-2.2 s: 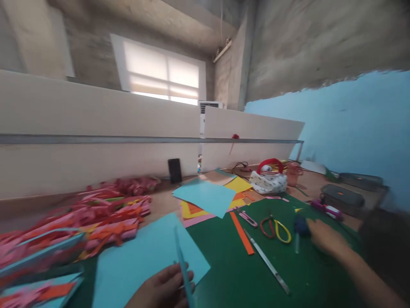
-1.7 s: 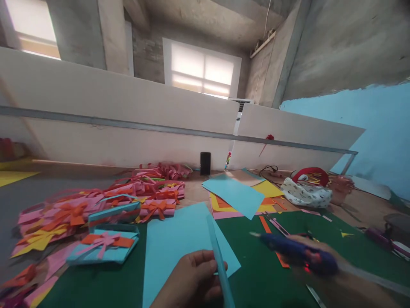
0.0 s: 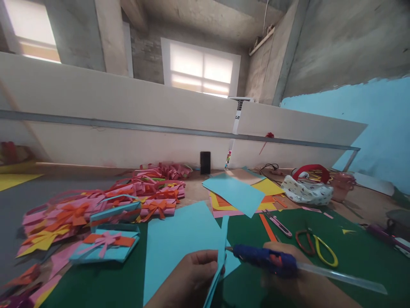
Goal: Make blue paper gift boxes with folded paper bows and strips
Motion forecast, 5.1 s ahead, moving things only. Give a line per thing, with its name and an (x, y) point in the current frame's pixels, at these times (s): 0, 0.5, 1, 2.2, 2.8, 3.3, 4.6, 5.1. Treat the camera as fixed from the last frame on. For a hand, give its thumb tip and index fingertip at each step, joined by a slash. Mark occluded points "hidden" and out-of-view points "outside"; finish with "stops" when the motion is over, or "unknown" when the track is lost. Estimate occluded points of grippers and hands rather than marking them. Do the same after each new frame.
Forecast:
light blue paper strip: (221, 258) (216, 263) (214, 259) (207, 259) (202, 260) (198, 248) (208, 254) (215, 260)
dark blue hot glue gun: (268, 260) (263, 273) (258, 273) (243, 306) outside (246, 272) hidden hidden
left hand: (228, 262)/(231, 258) (227, 256)/(230, 253) (222, 249)/(225, 253) (211, 239)/(215, 248) (207, 235)/(210, 243) (201, 234)/(198, 238) (214, 241)/(213, 241) (200, 231)/(198, 236)
right hand: (264, 287)/(275, 278) (260, 297)/(273, 294) (255, 294)/(268, 289) (243, 307)/outside outside (216, 301)/(223, 270) unknown

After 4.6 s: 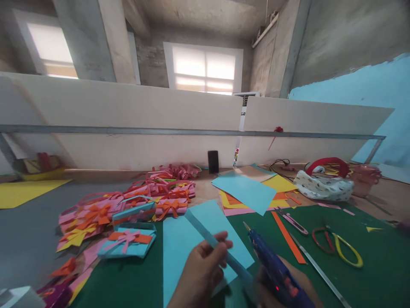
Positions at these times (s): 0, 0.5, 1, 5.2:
light blue paper strip: (221, 251) (228, 257) (236, 250) (219, 238)
left hand: (226, 239)/(225, 238) (212, 229)/(211, 233) (223, 236)/(233, 236) (241, 255)/(241, 258)

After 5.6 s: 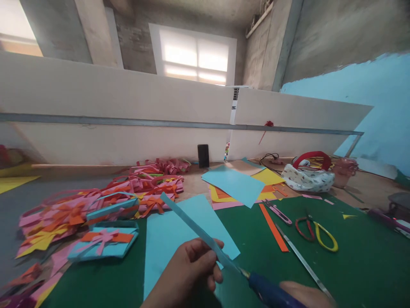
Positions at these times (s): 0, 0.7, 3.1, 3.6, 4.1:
light blue paper strip: (200, 233) (198, 240) hidden (177, 239) (168, 232)
dark blue hot glue gun: hidden (268, 258) (350, 236) stops
scissors with red and yellow handles: (314, 230) (314, 230) (314, 230) (290, 206) (272, 188)

